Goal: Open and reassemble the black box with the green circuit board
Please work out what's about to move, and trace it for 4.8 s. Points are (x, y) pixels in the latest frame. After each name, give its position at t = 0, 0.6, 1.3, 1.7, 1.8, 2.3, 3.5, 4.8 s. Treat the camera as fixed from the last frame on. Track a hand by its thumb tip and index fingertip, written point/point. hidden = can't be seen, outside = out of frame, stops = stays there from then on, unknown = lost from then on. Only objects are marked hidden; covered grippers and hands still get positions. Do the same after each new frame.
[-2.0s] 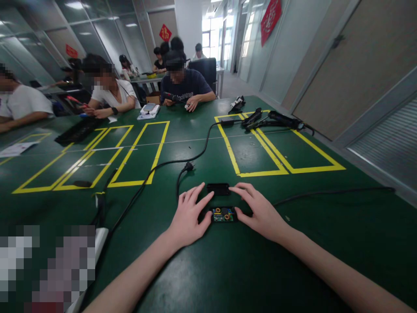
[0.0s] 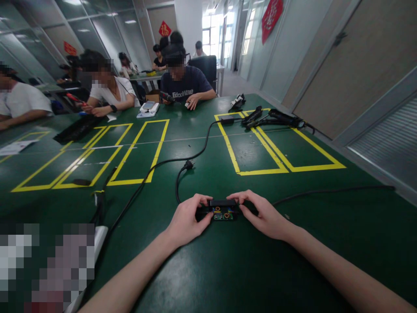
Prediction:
black plastic box lid: (223, 203) (224, 209) (225, 211) (223, 210) (224, 209) (223, 212) (222, 213) (260, 174)
black plastic box base: (224, 217) (224, 217) (225, 219) (223, 218) (224, 218) (224, 219) (222, 221) (259, 180)
left hand: (209, 214)/(206, 210) (212, 223)/(211, 212) (213, 221)/(218, 209) (215, 220)/(219, 207) (216, 219)/(220, 206) (222, 221)/(221, 206) (231, 229)/(225, 203) (218, 219)/(225, 202)
right hand: (241, 206)/(240, 208) (241, 207)/(239, 210) (235, 221)/(226, 209) (232, 218)/(221, 206) (231, 218)/(221, 206) (229, 220)/(221, 208) (236, 221)/(222, 217) (258, 183)/(257, 176)

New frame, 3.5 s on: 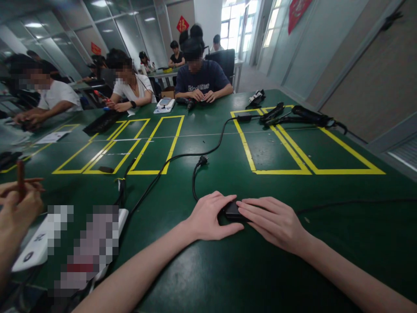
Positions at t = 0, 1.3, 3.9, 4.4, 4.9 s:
black plastic box lid: (235, 209) (279, 173) hidden hidden hidden
black plastic box base: (235, 217) (278, 178) hidden (346, 176) (317, 180)
green circuit board with power cord: hidden hidden hidden (358, 169) (330, 173)
left hand: (243, 225)/(239, 200) (232, 213)/(240, 198) (234, 218)/(240, 216) (234, 219)/(237, 218) (234, 219)/(237, 218)
right hand: (251, 218)/(236, 212) (276, 181)/(275, 175) unknown

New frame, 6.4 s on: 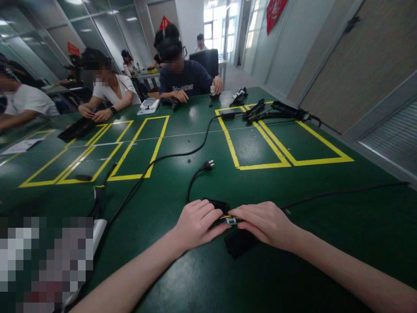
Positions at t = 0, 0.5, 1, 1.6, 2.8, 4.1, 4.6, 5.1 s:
black plastic box lid: (218, 205) (219, 206) (220, 204) (226, 197) (229, 198) (227, 191) stops
black plastic box base: (240, 243) (240, 243) (240, 243) (240, 243) (243, 241) (236, 223) (236, 223) (235, 219)
green circuit board with power cord: (231, 220) (232, 222) (234, 226) (230, 223) (235, 215) (231, 205) stops
left hand: (229, 224)/(221, 217) (233, 249)/(222, 216) (226, 244)/(226, 215) (230, 250)/(226, 205) (225, 237)/(228, 206) (214, 210)/(217, 197) (224, 229)/(216, 196) (222, 216)/(216, 195)
right hand: (238, 221)/(228, 216) (238, 231)/(225, 215) (241, 227)/(230, 224) (236, 222)/(228, 222) (240, 228)/(227, 207) (246, 217)/(233, 192) (246, 214)/(233, 195) (246, 212)/(233, 195)

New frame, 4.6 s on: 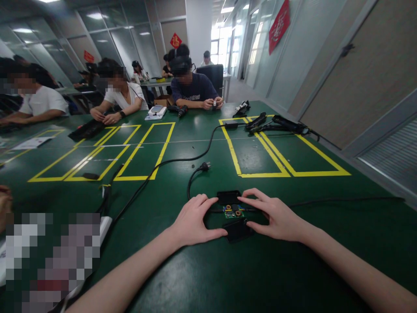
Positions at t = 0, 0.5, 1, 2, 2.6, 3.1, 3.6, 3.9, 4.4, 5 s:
black plastic box lid: (229, 197) (229, 197) (229, 196) (229, 196) (229, 196) (229, 196) (229, 196) (230, 196) (233, 202) (235, 206)
black plastic box base: (238, 229) (237, 225) (237, 224) (233, 220) (236, 220) (236, 220) (237, 221) stops
green circuit board with power cord: (233, 211) (233, 211) (234, 209) (233, 216) (236, 217) (236, 218) (236, 218) stops
left hand: (225, 234)/(218, 201) (223, 222)/(218, 201) (219, 216)/(218, 198) (214, 215)/(214, 215) (219, 218)/(218, 217) (219, 219)/(221, 217) (221, 219)/(221, 223) (220, 220)/(222, 197) (220, 225)/(227, 211) (221, 225)/(228, 214)
right hand: (248, 221)/(235, 201) (248, 219)/(236, 201) (248, 211)/(239, 200) (246, 216)/(243, 215) (246, 209)/(252, 219) (244, 210)/(253, 221) (245, 210)/(251, 217) (247, 209)/(237, 195) (247, 209)/(243, 212) (247, 210)/(249, 209)

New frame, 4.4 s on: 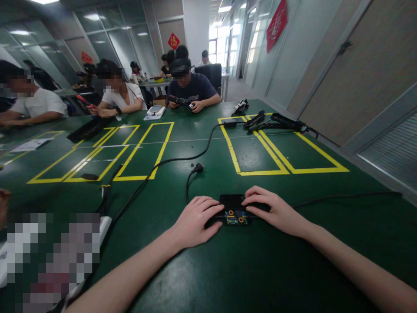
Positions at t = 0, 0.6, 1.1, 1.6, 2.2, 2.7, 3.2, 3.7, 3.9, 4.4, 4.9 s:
black plastic box lid: (233, 200) (234, 203) (236, 204) (237, 217) (237, 217) (236, 217) (236, 217) (236, 217) (235, 219) (236, 222) (234, 218)
left hand: (220, 222)/(227, 209) (221, 222)/(228, 212) (218, 221)/(224, 207) (215, 221)/(226, 210) (221, 227)/(228, 211) (221, 225)/(227, 212) (222, 227)/(226, 215) (229, 227)/(223, 220) (229, 228)/(221, 222) (236, 232)/(222, 226) (237, 232)/(228, 214)
right hand: (246, 206)/(243, 209) (246, 207)/(248, 207) (246, 208)/(240, 201) (249, 225)/(244, 217) (247, 226)/(243, 222) (245, 226)/(244, 223) (245, 228)/(244, 223) (243, 233)/(237, 221) (240, 229)/(233, 221) (240, 228)/(233, 219) (247, 223)/(234, 218)

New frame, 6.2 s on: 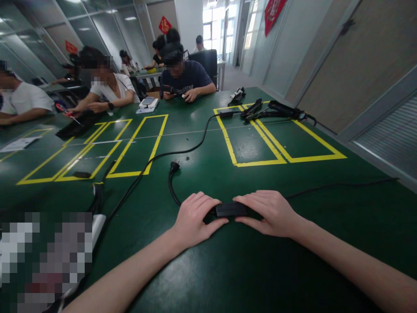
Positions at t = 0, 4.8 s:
black plastic box base: (231, 215) (317, 158)
left hand: (230, 220)/(222, 206) (220, 215)/(227, 213)
right hand: (237, 216)/(232, 203) (310, 152)/(321, 154)

